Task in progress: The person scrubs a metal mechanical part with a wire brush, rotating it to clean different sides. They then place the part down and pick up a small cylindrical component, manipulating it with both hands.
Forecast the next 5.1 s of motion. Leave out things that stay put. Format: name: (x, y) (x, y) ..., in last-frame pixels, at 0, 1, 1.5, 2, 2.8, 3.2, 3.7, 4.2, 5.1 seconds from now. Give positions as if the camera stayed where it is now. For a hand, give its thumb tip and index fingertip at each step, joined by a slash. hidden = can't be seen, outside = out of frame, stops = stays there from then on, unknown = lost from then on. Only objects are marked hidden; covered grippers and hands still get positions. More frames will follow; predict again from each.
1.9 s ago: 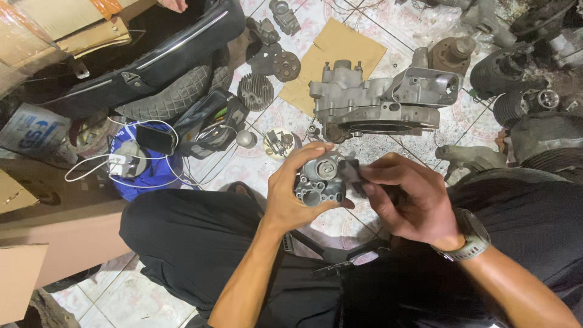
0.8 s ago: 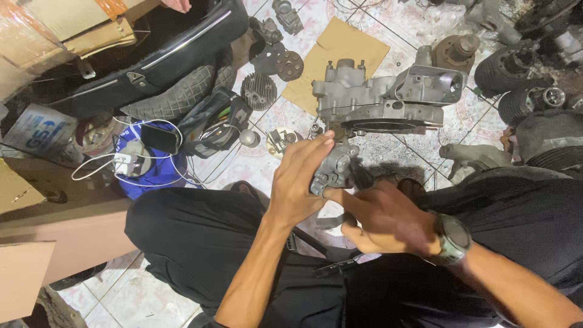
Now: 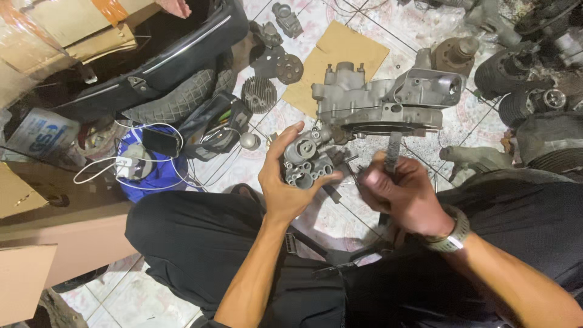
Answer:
grey metal carburetor body: (308, 159) (312, 170) (311, 168) (310, 165) (327, 179) (331, 179) (335, 179) (339, 177) (340, 176)
thin metal wire brush: (390, 169) (358, 168) (345, 179) (339, 175) (411, 255) (416, 242) (402, 241) (398, 234) (410, 233)
left hand: (342, 173)/(293, 130) (350, 183)/(303, 147) (338, 176)/(304, 146) (326, 162)/(299, 145) (330, 199)/(313, 165) (343, 178)/(327, 151) (342, 176)/(337, 155) (339, 169)/(342, 152) (336, 167)/(339, 155)
right hand: (367, 171)/(367, 189) (375, 177)/(375, 173) (352, 198)/(357, 194) (349, 190)/(353, 189) (362, 204)/(377, 214) (360, 190)/(357, 204) (354, 190)/(360, 202) (356, 189)/(360, 199) (363, 188)/(360, 200)

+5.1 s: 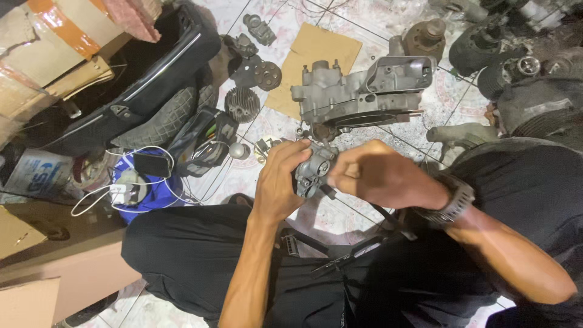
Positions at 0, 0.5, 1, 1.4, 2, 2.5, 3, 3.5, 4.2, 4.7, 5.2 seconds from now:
grey metal carburetor body: (313, 170) (316, 169) (307, 168) (304, 169) (304, 164) (298, 166) (297, 164) (297, 162) (297, 167) (294, 164) (286, 160)
thin metal wire brush: (387, 217) (388, 216) (349, 170) (342, 167) (343, 163) (321, 166) hidden hidden (310, 148) (318, 148) (312, 165)
left hand: (310, 163)/(309, 151) (317, 164)/(312, 149) (319, 164)/(301, 148) (334, 180)/(294, 152) (276, 182)/(295, 140) (277, 153)/(296, 153) (272, 151)/(291, 152) (271, 156)/(288, 153) (274, 151)/(291, 154) (270, 156)/(287, 157) (264, 162)/(270, 152)
right hand: (338, 180)/(337, 192) (340, 179)/(338, 186) (363, 171)/(365, 184) (357, 177)/(360, 187) (348, 171)/(347, 164) (330, 180)/(323, 179) (313, 179)/(316, 182) (313, 184)/(320, 194) (317, 161)/(321, 168) (329, 155)/(328, 154) (318, 177)/(324, 179)

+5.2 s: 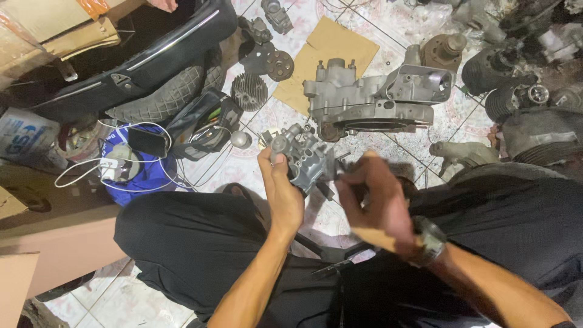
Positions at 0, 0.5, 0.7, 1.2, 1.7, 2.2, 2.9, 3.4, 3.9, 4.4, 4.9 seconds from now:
thin metal wire brush: (332, 167) (345, 221) (339, 229) (344, 228) (343, 233) (334, 243) (353, 229) (327, 173) (324, 183) hidden hidden
left hand: (279, 158)/(285, 147) (287, 165)/(273, 158) (289, 164)/(273, 156) (289, 168)/(276, 159) (287, 164)/(273, 155) (287, 163)/(274, 154) (285, 161)/(281, 154) (282, 160)/(281, 158) (275, 156)/(278, 161) (282, 147)/(291, 140) (281, 148)/(291, 141)
right hand: (336, 181)/(343, 183) (332, 173)/(337, 180) (320, 184)/(337, 199) (314, 184)/(336, 190) (324, 184)/(334, 191) (314, 200)/(330, 209) (333, 180)/(340, 185) (316, 199)/(331, 209) (340, 177)/(342, 184) (318, 205)/(322, 209) (341, 196)/(339, 194)

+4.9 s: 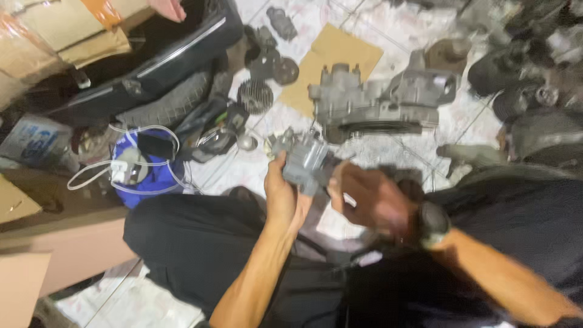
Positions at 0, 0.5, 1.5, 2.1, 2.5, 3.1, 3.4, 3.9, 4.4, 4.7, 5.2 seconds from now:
grey metal carburetor body: (305, 160) (304, 164) (304, 158) (307, 169) (308, 170) (312, 174) (317, 175) (320, 175) (317, 168) stops
thin metal wire brush: hidden hidden hidden (350, 165) (352, 162) (351, 157) (352, 160) (349, 173) (379, 236) (397, 246) hidden
left hand: (285, 153)/(294, 147) (287, 151)/(297, 145) (285, 153)/(298, 145) (285, 149)/(312, 146) (284, 151)/(323, 157) (295, 151)/(337, 161) (296, 150)/(339, 162) (296, 155)/(332, 148) (295, 158)/(307, 130) (294, 162)/(307, 128) (300, 169)/(305, 130)
right hand: (343, 199)/(342, 198) (337, 192)/(338, 195) (334, 197)/(338, 196) (362, 164)/(360, 158) (363, 163)/(362, 156) (364, 159)/(360, 156) (365, 161)/(362, 157) (360, 191)/(356, 186) (354, 183)/(355, 186) (357, 192)/(362, 199) (354, 190)/(354, 197)

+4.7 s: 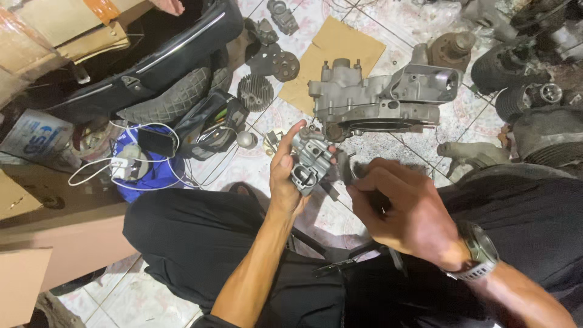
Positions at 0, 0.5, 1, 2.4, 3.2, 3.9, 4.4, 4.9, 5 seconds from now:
grey metal carburetor body: (311, 161) (314, 163) (310, 163) (308, 163) (309, 164) (304, 163) (310, 174) stops
thin metal wire brush: (390, 244) hidden hidden (333, 164) (348, 160) (360, 156) (339, 174) (382, 231) (387, 220)
left hand: (289, 159)/(303, 124) (294, 166)/(301, 126) (290, 170)/(293, 124) (303, 175)/(287, 132) (292, 171)/(287, 132) (288, 171)/(287, 126) (288, 180)/(302, 132) (297, 192)/(301, 138) (297, 194)/(300, 139)
right hand: (351, 189)/(356, 196) (349, 187)/(349, 194) (355, 180)/(343, 186) (340, 178)/(343, 189) (347, 180)/(346, 188) (374, 177)/(377, 180) (350, 187)/(353, 195) (351, 181)/(360, 193) (361, 178)/(364, 186)

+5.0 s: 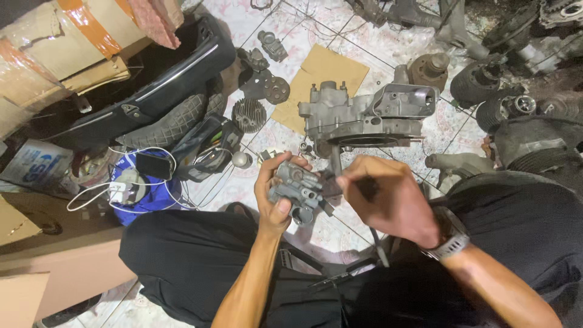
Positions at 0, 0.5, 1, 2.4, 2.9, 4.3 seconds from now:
grey metal carburetor body: (297, 190) (294, 193) (298, 190) (269, 176) (209, 159) (217, 175)
thin metal wire brush: (369, 228) (339, 169) (325, 190) (343, 161) (332, 163) (291, 201)
left hand: (286, 207)/(287, 156) (290, 209)/(288, 157) (294, 203)/(288, 155) (270, 184)/(250, 145) (203, 150)/(195, 150) (210, 160)/(205, 168)
right hand: (343, 189)/(347, 197) (345, 183)/(347, 180) (335, 203)/(338, 207) (348, 172)/(355, 179) (326, 164)/(328, 160) (291, 164)/(292, 165)

